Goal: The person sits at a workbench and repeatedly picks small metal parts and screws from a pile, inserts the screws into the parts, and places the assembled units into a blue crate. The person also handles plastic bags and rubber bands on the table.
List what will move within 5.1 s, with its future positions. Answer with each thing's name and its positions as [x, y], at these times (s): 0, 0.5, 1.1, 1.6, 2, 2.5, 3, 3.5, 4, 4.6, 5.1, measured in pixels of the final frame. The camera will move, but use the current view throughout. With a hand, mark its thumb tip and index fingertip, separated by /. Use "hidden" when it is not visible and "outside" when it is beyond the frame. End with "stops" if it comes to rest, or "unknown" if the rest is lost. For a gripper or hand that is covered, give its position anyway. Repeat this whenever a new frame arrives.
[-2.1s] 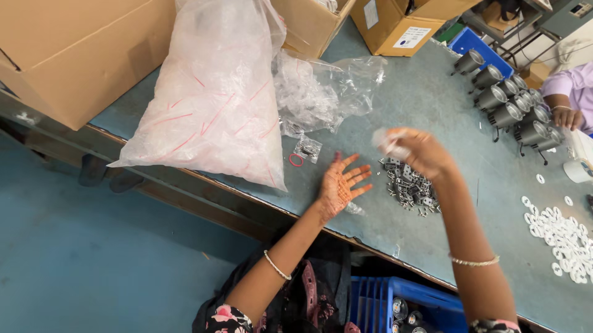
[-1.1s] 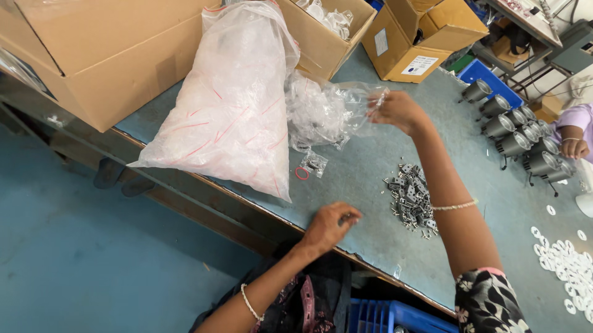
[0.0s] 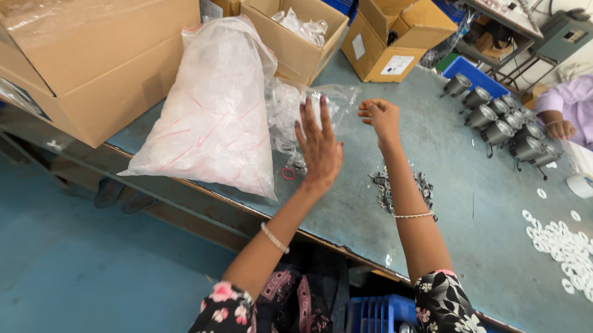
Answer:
large clear plastic bag of empty wrappers: [298, 111] [293, 59] [300, 83] [301, 127] [299, 118] [305, 134] stops
small clear hardware packet: hidden hidden hidden hidden hidden [336, 222] [362, 222] [360, 229] [365, 231] [372, 224] [376, 219]
left hand: [343, 143]/[322, 103] [259, 43]/[257, 41] [248, 53]/[261, 52] [303, 86]/[298, 57] [279, 97]/[290, 71] [337, 228]/[331, 206] [361, 218]/[360, 213] [360, 219]/[358, 215] [348, 206]/[347, 206] [351, 208]/[349, 208] [355, 213]/[352, 213]
right hand: [368, 106]/[362, 105] [323, 136]/[327, 122] [295, 174]/[299, 155] [303, 181]/[310, 166] [311, 184]/[317, 166] [361, 220]/[360, 215] [369, 222]/[370, 219] [364, 225]/[366, 223] [382, 223]/[381, 224] [386, 222]/[386, 221] [388, 228]/[385, 222]

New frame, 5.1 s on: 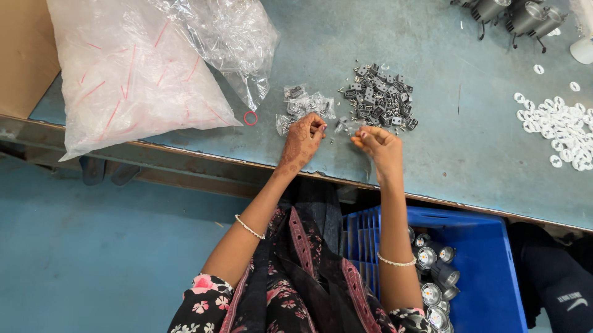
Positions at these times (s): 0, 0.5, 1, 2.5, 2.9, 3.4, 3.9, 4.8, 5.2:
small clear hardware packet: [350, 128] [323, 115] hidden hidden hidden hidden hidden hidden hidden
small clear hardware packet: [284, 124] [284, 124] [284, 123] [359, 108] [368, 102] [368, 98] [384, 72] [269, 182] [256, 185]
left hand: [325, 126]/[323, 127] [319, 115]/[320, 101] [261, 102]/[267, 101] [353, 93]/[349, 92] [344, 82]/[338, 80] [399, 303]/[386, 249] unknown
right hand: [363, 134]/[360, 129] [328, 123]/[328, 117] [297, 131]/[294, 120] [369, 113]/[369, 113] [384, 105]/[381, 106] [382, 111]/[379, 104] [392, 90]/[388, 88] [317, 134]/[318, 132] [316, 88]/[323, 91]

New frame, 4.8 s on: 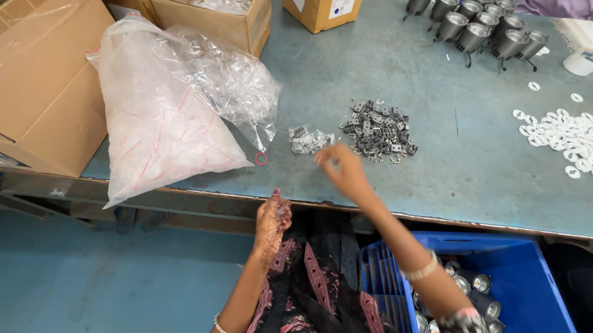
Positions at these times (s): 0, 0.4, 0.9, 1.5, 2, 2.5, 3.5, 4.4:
small clear hardware packet: [282, 213] [269, 215] hidden hidden hidden hidden hidden hidden
small clear hardware packet: hidden [320, 140] [326, 177] [351, 161] [400, 144] [385, 124] [386, 131] [383, 109]
left hand: [277, 191]/[283, 203] [264, 188]/[272, 201] [316, 169]/[317, 162] [348, 150]/[352, 150] [346, 116]/[343, 120] [313, 159]/[312, 158] [318, 163]/[318, 159] [324, 162]/[321, 159]
right hand: [318, 164]/[320, 162] [318, 127]/[323, 128] [331, 168]/[329, 165] [354, 160]/[353, 158] [407, 135]/[409, 138] [393, 123]/[393, 123] [392, 123]/[398, 122] [394, 111]/[392, 111]

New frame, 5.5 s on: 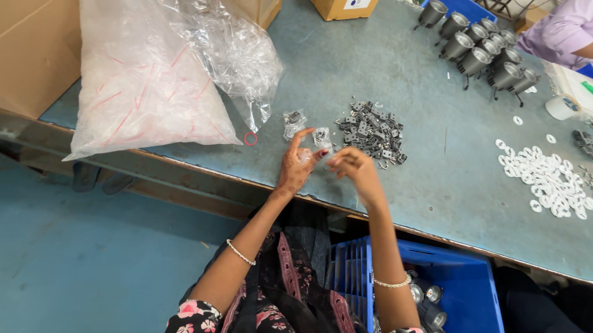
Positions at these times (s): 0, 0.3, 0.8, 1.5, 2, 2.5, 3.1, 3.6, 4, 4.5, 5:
small clear hardware packet: [322, 137] [320, 137] [323, 136] [339, 158] [349, 144] [373, 142] [365, 126] [372, 117] [373, 127] [378, 125] [338, 133]
left hand: [322, 152]/[314, 146] [303, 142]/[301, 152] [315, 144]/[308, 130] [337, 155]/[338, 148] [341, 128]/[337, 127] [346, 125]/[344, 121] [353, 119]/[351, 120] [365, 111]/[363, 116] [368, 113]/[366, 113] [375, 126]/[359, 124] [343, 128]/[338, 121]
right hand: [339, 162]/[338, 159] [324, 143]/[329, 142] [330, 143]/[335, 135] [344, 156]/[346, 152] [359, 150]/[359, 147] [387, 143]/[384, 144] [384, 138]/[384, 130] [388, 133]/[383, 132] [391, 137]/[388, 135] [392, 135]/[386, 128] [347, 148]/[345, 142]

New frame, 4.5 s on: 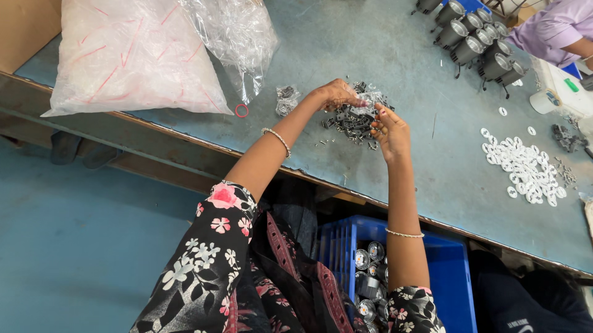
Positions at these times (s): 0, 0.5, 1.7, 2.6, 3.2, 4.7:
small clear hardware packet: [369, 103] [328, 107] hidden hidden hidden hidden
small clear hardware packet: [286, 106] [286, 106] [313, 153] [341, 140] [348, 143] [350, 111]
left hand: [365, 103]/[349, 102] [333, 103]/[328, 97] [311, 144]/[307, 144] [342, 129]/[340, 132] [349, 135]/[341, 140] [347, 108]/[346, 109]
right hand: [381, 113]/[376, 106] [337, 122]/[335, 115] [321, 142]/[322, 133] [349, 135]/[350, 133] [354, 143]/[358, 138] [363, 116]/[360, 112]

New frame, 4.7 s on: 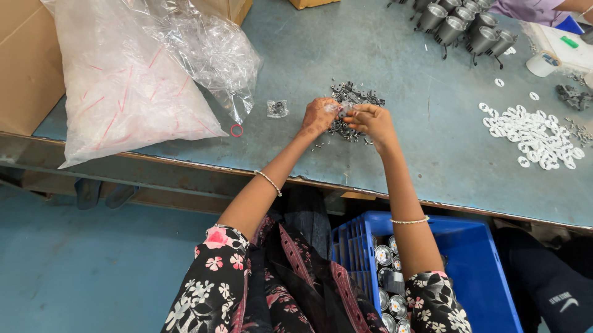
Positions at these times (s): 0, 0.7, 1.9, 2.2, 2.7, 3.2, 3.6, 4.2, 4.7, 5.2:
small clear hardware packet: [277, 109] [278, 105] [279, 122] [319, 118] [360, 111] [342, 107] [344, 104] [370, 114] [362, 117] [321, 129]
left hand: [341, 107]/[339, 108] [267, 108]/[263, 110] [282, 118]/[284, 118] [296, 106]/[298, 105] [308, 100]/[303, 96] [305, 95]/[300, 92] [316, 93]/[314, 90] [326, 89]/[327, 91] [324, 94]/[325, 96] [324, 109]/[326, 119]
right hand: [357, 112]/[353, 109] [295, 118]/[284, 103] [288, 126]/[286, 122] [330, 106]/[329, 107] [371, 113]/[369, 110] [353, 118]/[349, 112] [353, 111]/[349, 114] [375, 121]/[370, 127] [368, 123]/[365, 129] [322, 136]/[323, 137]

